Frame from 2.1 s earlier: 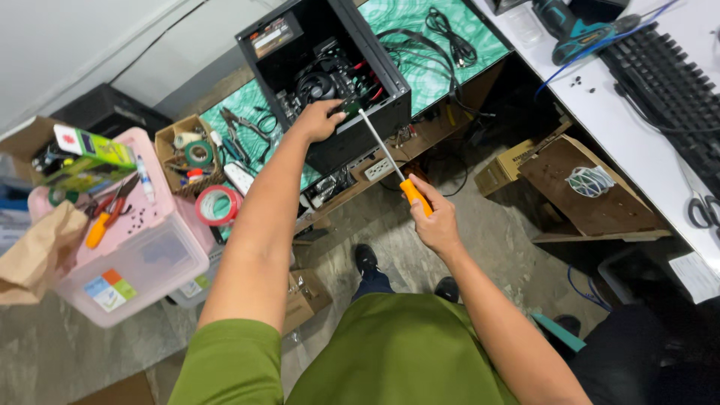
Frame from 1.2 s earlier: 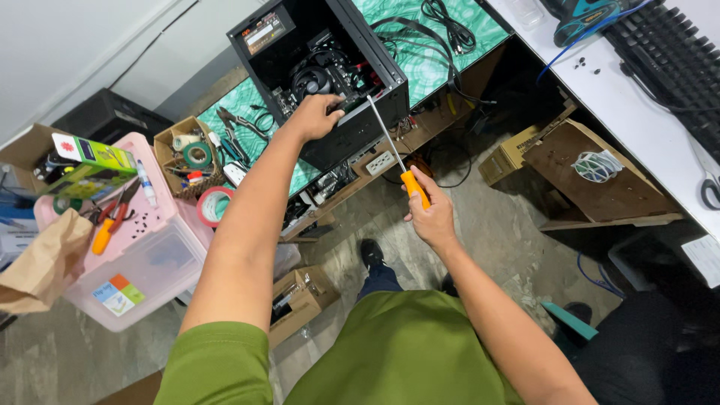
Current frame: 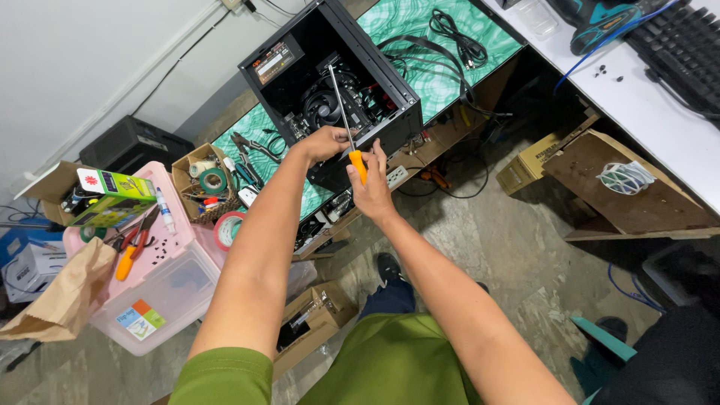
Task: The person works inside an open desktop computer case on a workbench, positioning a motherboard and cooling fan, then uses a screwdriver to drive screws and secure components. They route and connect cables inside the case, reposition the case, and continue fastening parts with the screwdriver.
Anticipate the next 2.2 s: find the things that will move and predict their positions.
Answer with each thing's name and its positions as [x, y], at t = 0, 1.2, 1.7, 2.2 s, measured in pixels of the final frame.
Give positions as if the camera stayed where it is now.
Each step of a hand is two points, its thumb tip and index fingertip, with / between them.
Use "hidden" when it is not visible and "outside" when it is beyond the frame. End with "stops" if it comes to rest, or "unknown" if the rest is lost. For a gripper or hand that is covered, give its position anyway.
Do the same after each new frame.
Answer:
orange-handled screwdriver: [354, 153] [366, 145] [373, 136] [446, 197]
left hand: [360, 143]/[367, 131] [367, 155]/[365, 129] [367, 142]/[360, 122] [383, 153]/[375, 135]
right hand: [349, 165]/[359, 151] [363, 155]/[371, 142] [368, 142]/[373, 130] [445, 210]/[451, 199]

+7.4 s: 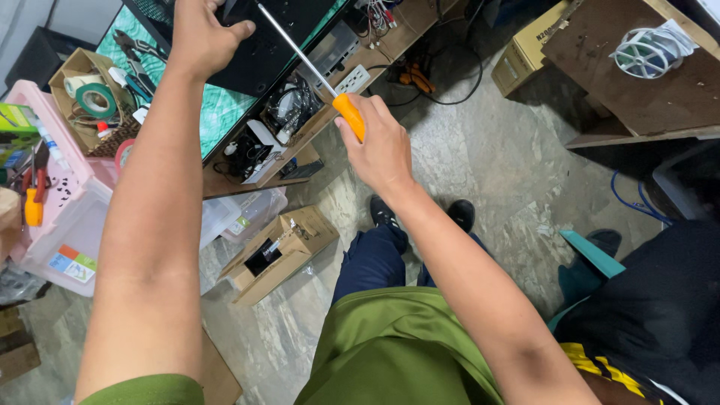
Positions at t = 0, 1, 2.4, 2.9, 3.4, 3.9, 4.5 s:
orange-handled screwdriver: [340, 100] [333, 97] [304, 88] [261, 74] [270, 75] stops
left hand: [261, 21]/outside [256, 24]/outside [234, 24]/outside [181, 8]/outside [175, 5]/outside stops
right hand: [339, 120]/[349, 96] [332, 117]/[342, 93] [306, 111]/[316, 83] [268, 110]/[284, 81] [280, 110]/[290, 87] [292, 111]/[300, 97] [303, 109]/[305, 119]

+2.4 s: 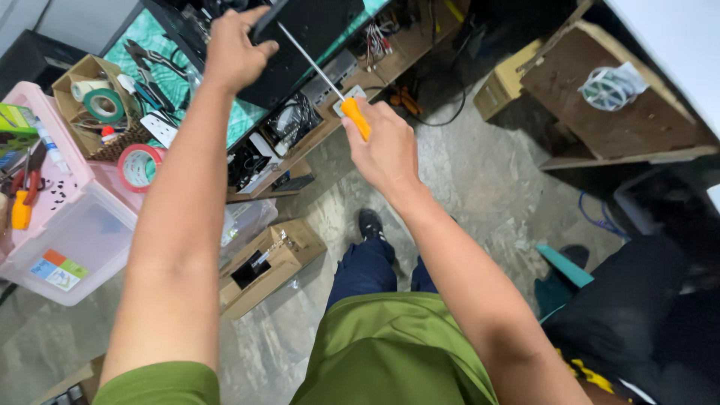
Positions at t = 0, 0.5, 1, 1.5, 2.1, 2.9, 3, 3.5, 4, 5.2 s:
orange-handled screwdriver: [347, 104] [314, 90] [316, 91] [315, 91] [317, 93] [297, 93] [302, 88] [301, 93] [297, 90] [296, 82]
left hand: [279, 46]/[269, 6] [239, 32]/outside [235, 29]/outside [239, 29]/outside [237, 26]/outside [222, 29]/outside [218, 23]/outside [206, 28]/outside [203, 31]/outside [222, 43]/[219, 13]
right hand: [347, 122]/[356, 99] [318, 120]/[331, 96] [325, 120]/[331, 101] [335, 122]/[338, 110] [342, 121]/[340, 129] [330, 129]/[331, 135] [338, 115]/[333, 131] [350, 116]/[330, 144] [338, 119]/[345, 128] [324, 108]/[344, 112]

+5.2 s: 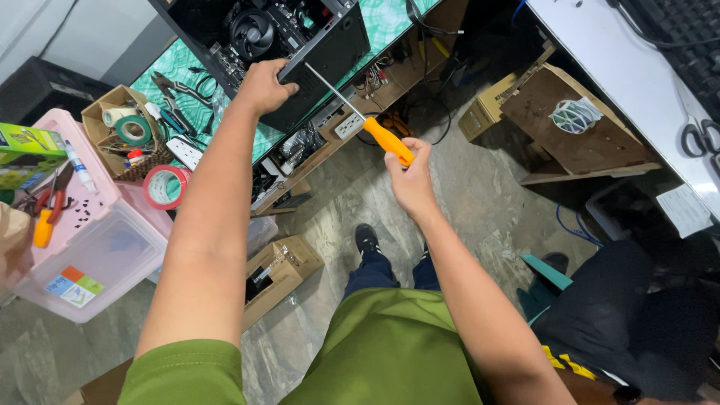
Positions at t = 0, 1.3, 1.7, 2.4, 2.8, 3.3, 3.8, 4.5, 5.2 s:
orange-handled screwdriver: [369, 123] [349, 127] [338, 127] [314, 143] [312, 170] [215, 195] [174, 194] [157, 198] [162, 199]
left hand: [296, 89]/[293, 67] [281, 85]/[279, 62] [271, 86]/[270, 66] [267, 99]/[256, 68] [256, 111]/[251, 77] [106, 193]/[100, 172] [36, 209]/[34, 204] [53, 203]/[51, 200] [39, 191]/[48, 187]
right hand: [393, 141]/[400, 143] [392, 147]/[374, 164] [365, 147]/[363, 157] [327, 162]/[327, 164] [327, 191]/[327, 196] [230, 214]/[242, 215] [184, 211]/[196, 210] [167, 215]/[180, 214] [171, 215]/[184, 214]

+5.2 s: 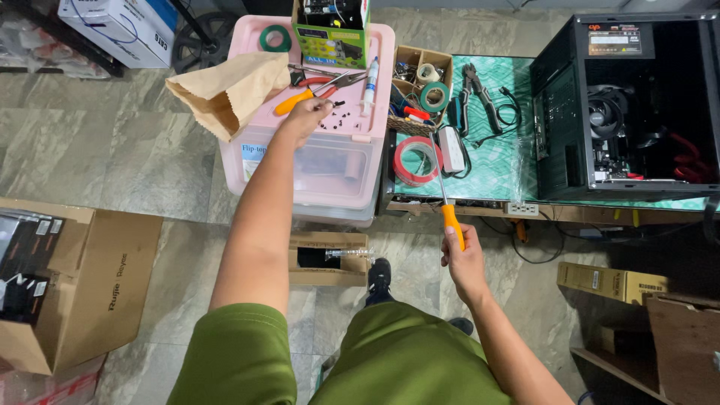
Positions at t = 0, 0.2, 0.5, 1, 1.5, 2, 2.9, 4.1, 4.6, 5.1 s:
orange-handled screwdriver: [447, 207] [445, 204] [439, 202] [439, 202] [441, 203] [441, 204] [447, 210] [550, 268] [624, 333] [615, 337]
small black screw: hidden hidden hidden hidden hidden hidden hidden [564, 168] [654, 243] [630, 257]
left hand: [337, 104]/[338, 103] [339, 101]/[344, 101] [340, 95]/[346, 95] [330, 112]/[330, 111] [337, 120]/[338, 119] [333, 110]/[332, 107] [355, 120]/[358, 113] [556, 157]/[557, 157] [653, 231]/[648, 229] [629, 244]/[625, 245]
right hand: [450, 228]/[448, 231] [446, 227]/[445, 229] [441, 225]/[441, 227] [442, 225]/[442, 226] [443, 226]/[444, 226] [443, 226]/[443, 226] [449, 233]/[449, 233] [545, 292]/[544, 286] [613, 357]/[618, 352] [608, 359]/[615, 354]

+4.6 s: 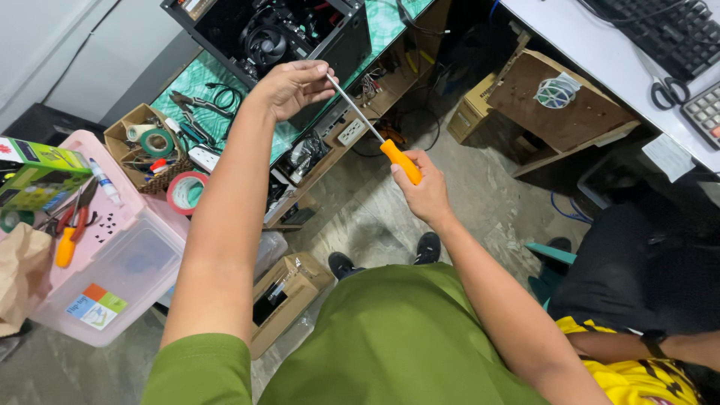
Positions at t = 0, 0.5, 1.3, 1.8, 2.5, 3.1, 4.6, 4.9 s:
orange-handled screwdriver: [387, 145] [402, 150] [373, 142] [372, 138] stops
small black screw: [326, 74] [348, 93] [328, 93] [328, 92] [326, 91] [326, 92] [326, 92] hidden
left hand: [321, 66]/[328, 66] [344, 84]/[349, 86] [319, 96]/[302, 54] [310, 94]/[300, 72] [308, 94]/[298, 73] [307, 95]/[299, 76] [310, 94]/[302, 68] [311, 93]/[302, 70]
right hand: [395, 168]/[401, 160] [411, 169]/[418, 160] [379, 157]/[386, 149] [378, 154]/[387, 147] [378, 152]/[385, 147] [385, 149]/[385, 149] [396, 149]/[397, 152] [402, 143]/[399, 151]

